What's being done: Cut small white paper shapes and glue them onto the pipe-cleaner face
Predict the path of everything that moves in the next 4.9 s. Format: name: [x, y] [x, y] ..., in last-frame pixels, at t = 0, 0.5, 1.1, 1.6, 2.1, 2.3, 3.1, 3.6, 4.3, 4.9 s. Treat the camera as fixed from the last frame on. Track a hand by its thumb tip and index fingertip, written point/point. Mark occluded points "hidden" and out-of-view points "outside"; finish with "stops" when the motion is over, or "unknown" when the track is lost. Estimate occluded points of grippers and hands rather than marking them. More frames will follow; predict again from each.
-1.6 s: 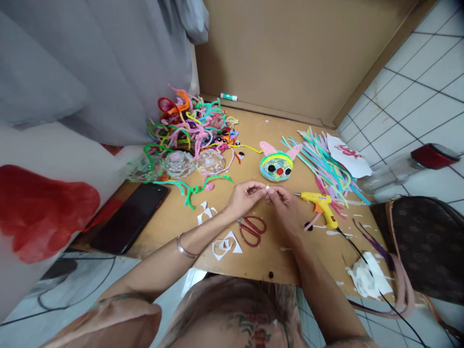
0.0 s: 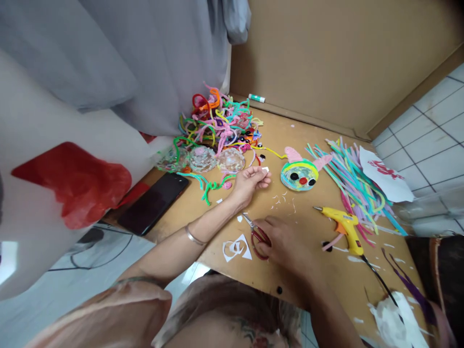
red-handled scissors: [257, 233] [298, 213] [305, 204] [305, 204] [305, 203] [305, 203] [304, 203] [307, 204] [292, 212] [288, 213]
small white paper cutout: [266, 170] [269, 172] [288, 205] [289, 204] [290, 203] [290, 202] [287, 199] [290, 202] [277, 181] [280, 187]
left hand: [271, 170]/[266, 174] [273, 172]/[270, 175] [292, 203]/[286, 207] [294, 206]/[287, 210] [294, 203]/[287, 209] [295, 203]/[287, 209] [291, 200]/[284, 205] [291, 206]/[287, 210] [278, 183]/[277, 186] [281, 192]/[278, 194]
right hand: [259, 240]/[253, 234] [291, 221]/[288, 202] [290, 206]/[299, 194] [290, 206]/[301, 193] [289, 205]/[303, 194] [289, 204]/[302, 195] [289, 204]/[301, 194] [293, 203]/[303, 195] [279, 213]/[282, 203] [274, 213]/[276, 204]

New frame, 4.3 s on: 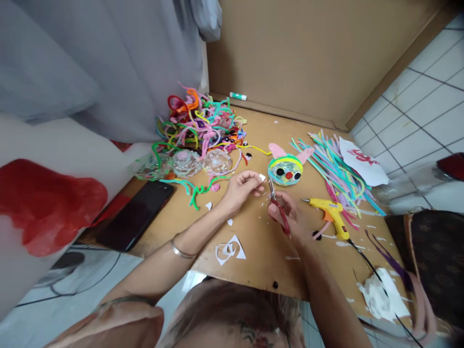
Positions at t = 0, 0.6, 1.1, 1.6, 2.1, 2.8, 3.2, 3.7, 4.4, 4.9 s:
red-handled scissors: [278, 207] [275, 209] [276, 209] [276, 209] [276, 209] [276, 208] [291, 198] [292, 198] [257, 215] [260, 226]
small white paper cutout: [262, 178] [266, 184] [266, 185] [266, 185] [267, 186] [267, 185] [272, 193] [275, 197] [260, 180] [269, 198]
left hand: [263, 180]/[262, 182] [266, 188]/[264, 190] [266, 189]/[265, 191] [267, 188]/[265, 190] [267, 188]/[266, 190] [268, 188]/[266, 190] [273, 196]/[271, 198] [278, 194]/[274, 199] [259, 179]/[259, 183] [269, 196]/[268, 199]
right hand: [266, 209]/[269, 199] [261, 210]/[264, 201] [262, 208]/[262, 200] [263, 209]/[260, 201] [263, 207]/[261, 199] [263, 205]/[263, 202] [275, 199]/[288, 187] [278, 198]/[284, 191] [260, 219]/[255, 219] [271, 204]/[267, 198]

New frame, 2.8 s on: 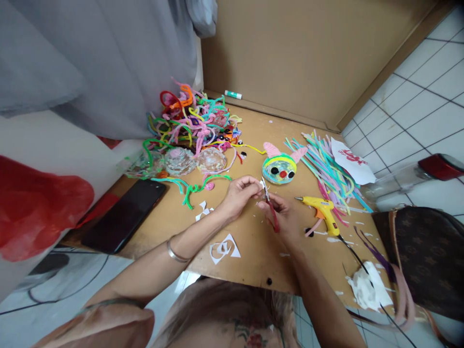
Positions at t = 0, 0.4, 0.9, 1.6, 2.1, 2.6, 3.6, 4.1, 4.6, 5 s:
red-handled scissors: [271, 206] [285, 196] [286, 197] [252, 214] [255, 224] stops
small white paper cutout: [262, 184] [267, 192] [270, 195] [256, 178] [265, 197] [268, 194] [272, 198] [268, 192] stops
left hand: [263, 186]/[262, 189] [268, 194]/[266, 197] [273, 193]/[269, 197] [255, 178]/[254, 182] [264, 195]/[263, 198] [271, 193]/[267, 198] [276, 200]/[272, 202] [269, 195]/[266, 197] [273, 196]/[268, 198] [272, 197]/[266, 200]
right hand: [258, 204]/[258, 200] [270, 197]/[283, 186] [273, 197]/[279, 189] [255, 217]/[250, 218] [266, 202]/[262, 196] [272, 197]/[269, 197] [277, 194]/[274, 198] [269, 198]/[267, 195] [276, 194]/[273, 194] [277, 194]/[274, 194]

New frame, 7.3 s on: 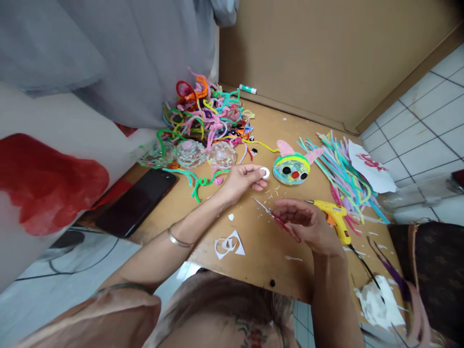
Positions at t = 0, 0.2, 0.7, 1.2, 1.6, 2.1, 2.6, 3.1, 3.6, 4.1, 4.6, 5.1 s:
red-handled scissors: [278, 221] [278, 213] [282, 209] [284, 208] [286, 208] [289, 210] [289, 210] [291, 213] [289, 214] [290, 216] [290, 216] [300, 205]
small white paper cutout: [265, 173] [267, 174] [262, 175] [265, 182] [265, 185] [266, 188] [266, 188] [267, 190] [266, 194] [264, 198] [264, 198] [273, 189]
left hand: [270, 171]/[267, 173] [271, 173]/[270, 177] [266, 173]/[264, 179] [269, 181]/[268, 186] [271, 184]/[269, 190] [270, 186]/[269, 192] [270, 195]/[269, 193] [271, 191]/[270, 194] [269, 196]/[269, 198] [267, 200]/[268, 202] [267, 199]/[269, 202] [277, 189]/[274, 189]
right hand: [281, 227]/[275, 203] [276, 230]/[270, 200] [283, 213]/[269, 200] [281, 209]/[272, 208] [285, 210]/[273, 207] [287, 211]/[274, 209] [289, 212]/[276, 211] [290, 215]/[279, 212] [288, 218]/[276, 214] [288, 220]/[279, 219] [287, 219]/[279, 219] [288, 212]/[291, 196]

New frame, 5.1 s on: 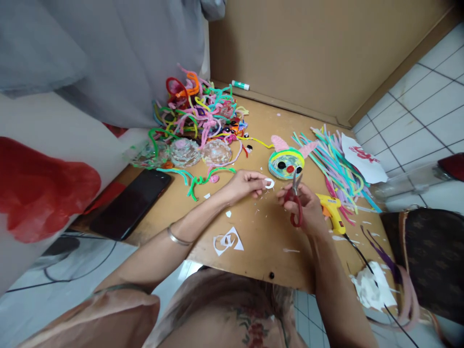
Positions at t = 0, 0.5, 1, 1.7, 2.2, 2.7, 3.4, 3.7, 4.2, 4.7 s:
red-handled scissors: [295, 198] [295, 197] [291, 200] [281, 207] stops
small white paper cutout: [269, 184] [277, 192] [276, 200] [263, 174] [266, 177] stops
left hand: [273, 184]/[270, 184] [283, 196]/[273, 193] [283, 199]/[277, 200] [265, 170]/[262, 173] [269, 175]/[263, 176] [267, 176]/[267, 177] stops
right hand: [284, 206]/[286, 190] [280, 195]/[288, 189] [276, 200]/[283, 191] [275, 205]/[270, 207] [273, 202]/[269, 204] [274, 203]/[268, 205] [273, 202]/[269, 204] [273, 200]/[270, 204] [271, 202]/[269, 206] [269, 202]/[269, 205]

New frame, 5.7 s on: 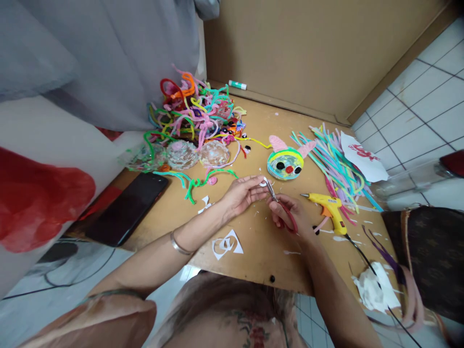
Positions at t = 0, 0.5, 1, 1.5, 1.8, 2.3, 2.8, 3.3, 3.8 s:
right hand: [266, 206]/[267, 207] [269, 207]/[266, 207] [271, 206]/[268, 210] [279, 202]/[273, 208] [278, 204]/[273, 210] [279, 206]/[273, 208] [277, 204]/[271, 208] [273, 203]/[269, 205] [271, 202]/[268, 205]

